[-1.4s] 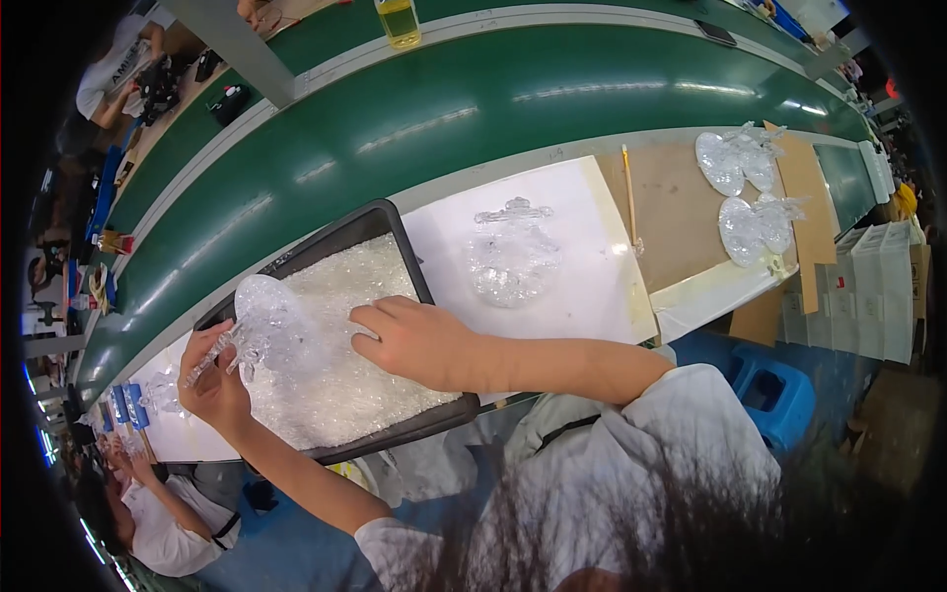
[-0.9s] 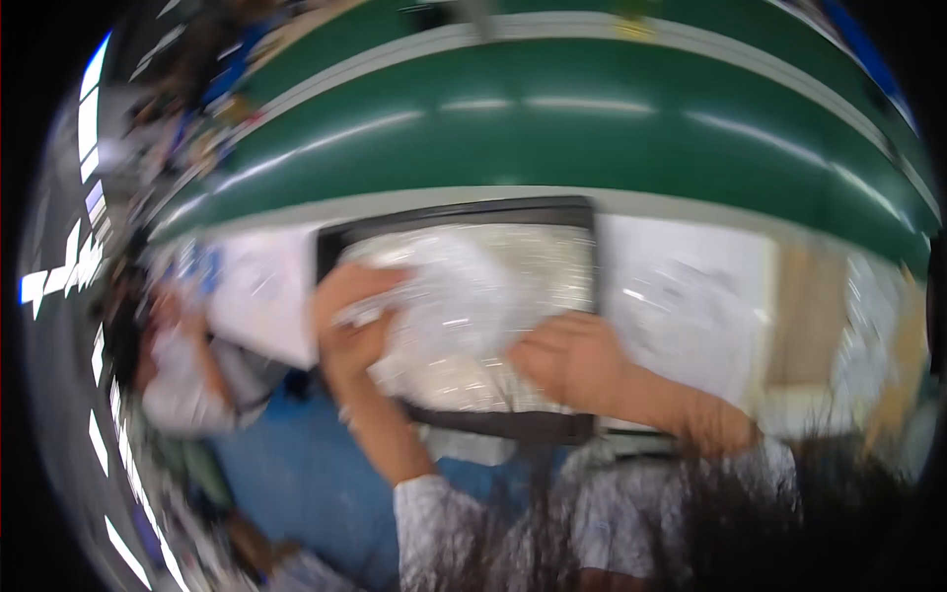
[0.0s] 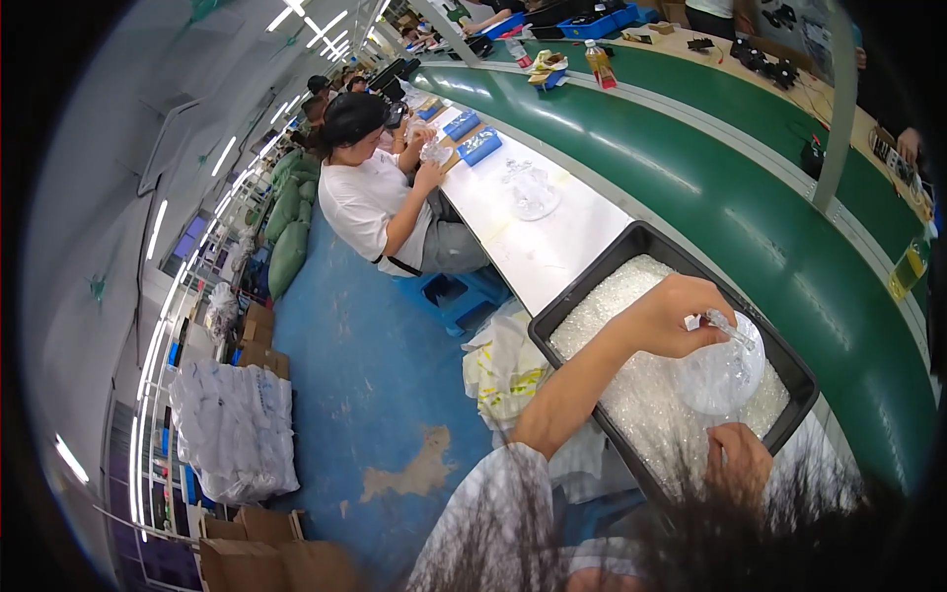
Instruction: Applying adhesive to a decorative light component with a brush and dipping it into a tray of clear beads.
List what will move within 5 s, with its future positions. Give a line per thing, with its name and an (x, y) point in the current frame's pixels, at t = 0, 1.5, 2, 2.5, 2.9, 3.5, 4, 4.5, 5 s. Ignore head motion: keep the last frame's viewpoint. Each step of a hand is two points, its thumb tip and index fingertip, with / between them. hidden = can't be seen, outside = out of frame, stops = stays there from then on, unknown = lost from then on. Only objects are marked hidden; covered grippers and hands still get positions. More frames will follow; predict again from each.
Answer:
clear plastic decorative light component with round base: (719, 361) (724, 347) (716, 337) (711, 329) (698, 331) (701, 331) (707, 332) (697, 322) (698, 324)
left hand: (718, 339)/(726, 327) (731, 317)/(732, 299) (725, 303)/(725, 282) (717, 291)/(714, 268) (707, 291)/(703, 263) (703, 290)/(698, 259) (702, 289)/(696, 255) (692, 277)/(681, 246) (695, 284)/(683, 247)

